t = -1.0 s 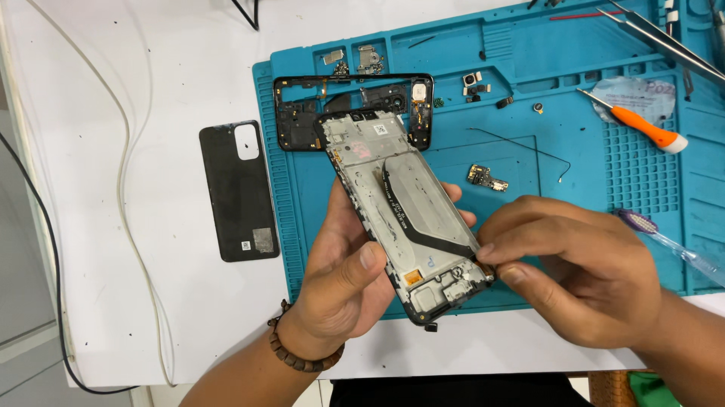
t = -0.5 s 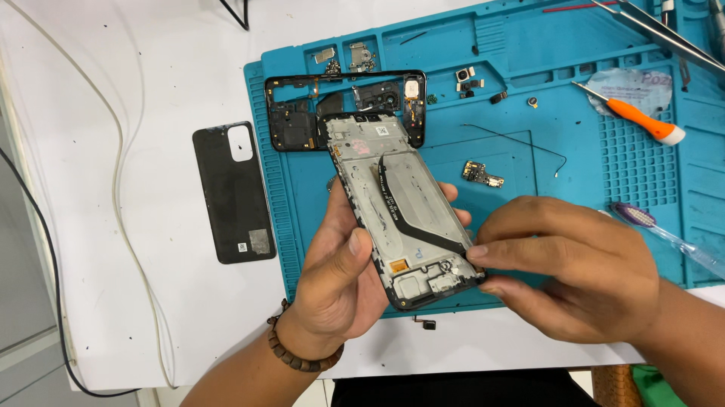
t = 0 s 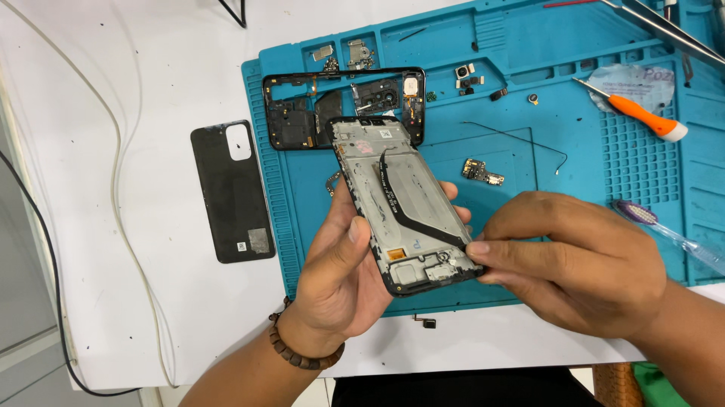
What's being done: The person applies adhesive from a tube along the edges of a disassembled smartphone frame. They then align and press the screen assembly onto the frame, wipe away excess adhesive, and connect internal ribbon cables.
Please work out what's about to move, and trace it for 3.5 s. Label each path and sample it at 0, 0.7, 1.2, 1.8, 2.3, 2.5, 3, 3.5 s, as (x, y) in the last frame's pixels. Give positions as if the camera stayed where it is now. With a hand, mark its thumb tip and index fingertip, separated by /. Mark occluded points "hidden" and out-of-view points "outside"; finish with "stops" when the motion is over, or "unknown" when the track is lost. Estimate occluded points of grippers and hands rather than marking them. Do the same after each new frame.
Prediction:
left hand: (363, 224)/(393, 158) (365, 223)/(390, 164) (363, 219)/(395, 161) (364, 219)/(396, 161) (371, 224)/(404, 161) (365, 237)/(398, 157) (363, 245)/(386, 146) (371, 236)/(399, 156)
right hand: (491, 277)/(475, 243) (484, 273)/(474, 243) (485, 273)/(476, 238) (487, 273)/(473, 242) (489, 278)/(477, 258) (485, 276)/(469, 256) (480, 288)/(476, 262) (491, 292)/(472, 266)

